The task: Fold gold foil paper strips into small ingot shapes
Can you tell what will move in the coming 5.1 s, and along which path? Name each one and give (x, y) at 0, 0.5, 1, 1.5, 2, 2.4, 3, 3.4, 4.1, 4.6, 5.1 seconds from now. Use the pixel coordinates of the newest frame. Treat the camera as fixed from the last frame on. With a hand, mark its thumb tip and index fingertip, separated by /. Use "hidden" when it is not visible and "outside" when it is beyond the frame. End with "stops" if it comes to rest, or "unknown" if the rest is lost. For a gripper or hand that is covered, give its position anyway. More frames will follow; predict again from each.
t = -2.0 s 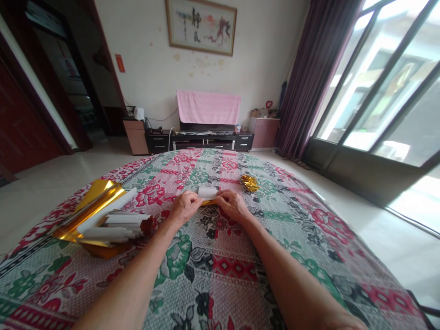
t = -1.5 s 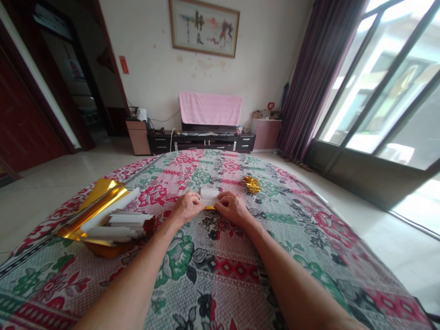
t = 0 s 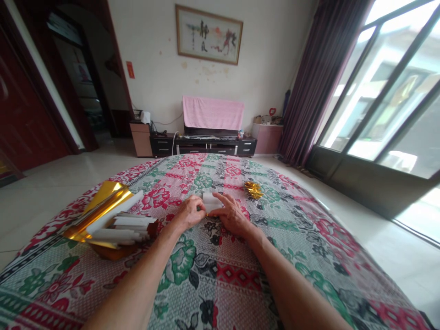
small gold foil sheet with white backing: (212, 204) (213, 204) (211, 204) (212, 204) (212, 205) (212, 203) (209, 199) (207, 199) (204, 204) (205, 205) (212, 214)
left hand: (203, 212)/(204, 212) (202, 212)/(205, 212) (199, 212)/(204, 211) (206, 211)/(204, 210) (198, 212)/(207, 209) (199, 213)/(208, 206) (198, 202)/(203, 199) (198, 199)/(200, 197) (197, 194)/(196, 188) (195, 196)/(197, 193) (204, 202)/(211, 201)
right hand: (222, 215)/(208, 215) (228, 214)/(219, 219) (216, 213)/(217, 210) (217, 213)/(218, 210) (218, 210)/(220, 199) (222, 204)/(223, 191) (224, 205)/(224, 189) (219, 209)/(213, 203) (220, 214)/(213, 215) (222, 216)/(212, 208) (223, 193)/(218, 201)

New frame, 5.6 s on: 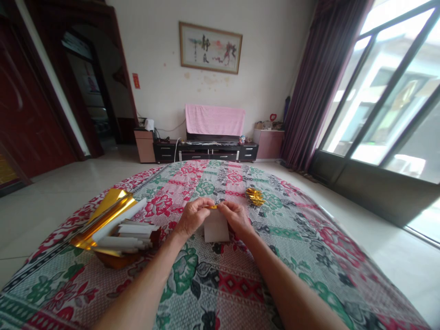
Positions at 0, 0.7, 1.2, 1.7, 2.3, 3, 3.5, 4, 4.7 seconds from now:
small gold foil sheet with white backing: (216, 224) (217, 227) (227, 210) (222, 206) (216, 201) (214, 204) (215, 208) (215, 213) (216, 215)
left hand: (208, 210)/(215, 207) (210, 211)/(216, 209) (210, 217)/(222, 199) (214, 209)/(216, 209) (210, 204)/(211, 204) (210, 206)/(209, 193) (211, 208)/(214, 207) stops
right hand: (219, 204)/(218, 210) (220, 206)/(215, 211) (234, 198)/(232, 202) (227, 198)/(224, 200) (220, 208)/(222, 192) (220, 210)/(220, 195) (219, 211)/(218, 198) (219, 210)/(218, 203) (219, 208)/(215, 207)

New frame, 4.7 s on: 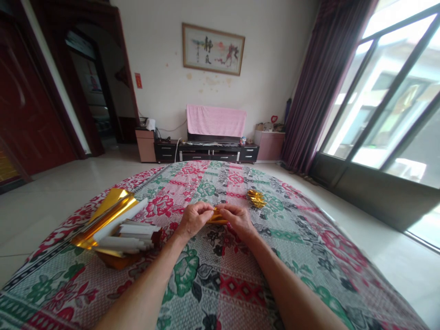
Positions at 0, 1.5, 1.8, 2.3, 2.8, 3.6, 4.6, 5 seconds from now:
small gold foil sheet with white backing: (217, 216) (216, 216) (215, 215) (217, 214) (217, 214) (217, 215) (213, 227) (214, 226)
left hand: (212, 212)/(214, 211) (213, 212)/(211, 212) (212, 211)/(212, 203) (213, 211)/(214, 200) (213, 210)/(214, 202) (213, 211)/(215, 207) (209, 215)/(211, 219) (210, 218)/(210, 219)
right hand: (221, 210)/(217, 208) (221, 210)/(220, 202) (221, 210)/(220, 203) (221, 209)/(219, 208) (221, 208)/(218, 207) (221, 209)/(218, 208) (220, 216)/(217, 221) (219, 217)/(216, 220)

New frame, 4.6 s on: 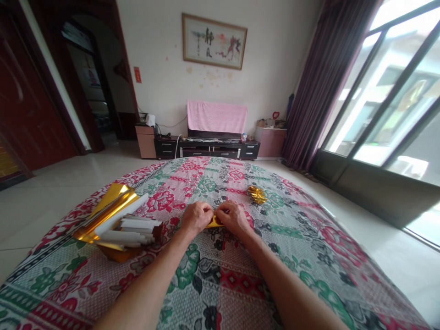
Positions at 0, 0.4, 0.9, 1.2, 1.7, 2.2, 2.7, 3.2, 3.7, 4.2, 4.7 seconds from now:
left hand: (210, 210)/(212, 214) (211, 213)/(211, 214) (212, 214)/(213, 215) (211, 218)/(213, 215) (210, 224)/(213, 215) (206, 225)/(212, 214) (199, 224)/(212, 215) (201, 218)/(212, 215) (207, 218)/(212, 215) (207, 217)/(213, 214) (209, 215)/(209, 221)
right hand: (220, 211)/(218, 216) (220, 213)/(216, 216) (219, 212)/(216, 215) (218, 217)/(216, 217) (218, 223)/(216, 216) (222, 223)/(216, 217) (224, 220)/(216, 217) (221, 216)/(218, 211) (221, 226)/(215, 228) (221, 221)/(219, 226) (222, 216)/(219, 220)

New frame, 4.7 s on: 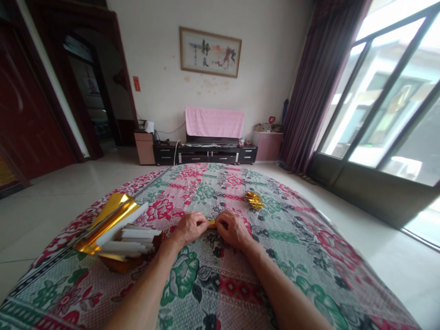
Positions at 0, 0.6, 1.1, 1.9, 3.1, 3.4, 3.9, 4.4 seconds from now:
left hand: (208, 223)/(208, 228) (205, 221)/(206, 224) (204, 223)/(208, 219) (203, 223)/(205, 223) (207, 220)/(208, 221) (206, 219)/(208, 222) (207, 219)/(209, 221) (213, 222)/(213, 223)
right hand: (220, 223)/(218, 227) (218, 220)/(216, 224) (217, 220)/(215, 224) (217, 220)/(214, 222) (218, 217)/(216, 219) (218, 219)/(215, 212) (219, 216)/(216, 218) (217, 217)/(214, 220)

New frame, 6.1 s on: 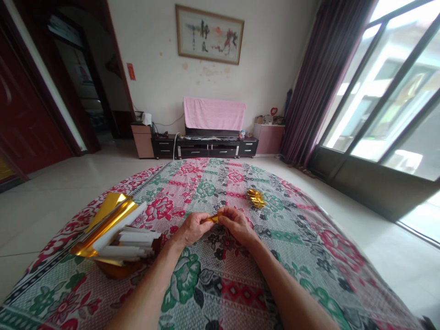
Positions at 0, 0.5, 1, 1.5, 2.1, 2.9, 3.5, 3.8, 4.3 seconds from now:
small gold foil sheet with white backing: (214, 218) (215, 218) (215, 214) (217, 213) (217, 216) (218, 214) (210, 210) (211, 211) (216, 206)
left hand: (213, 223)/(211, 229) (211, 224)/(218, 214) (207, 219)/(213, 211) (208, 216)/(213, 213) (210, 216)/(214, 213) (213, 219)/(213, 207) (203, 210)/(201, 200) (205, 211)/(204, 202) (210, 215)/(212, 212)

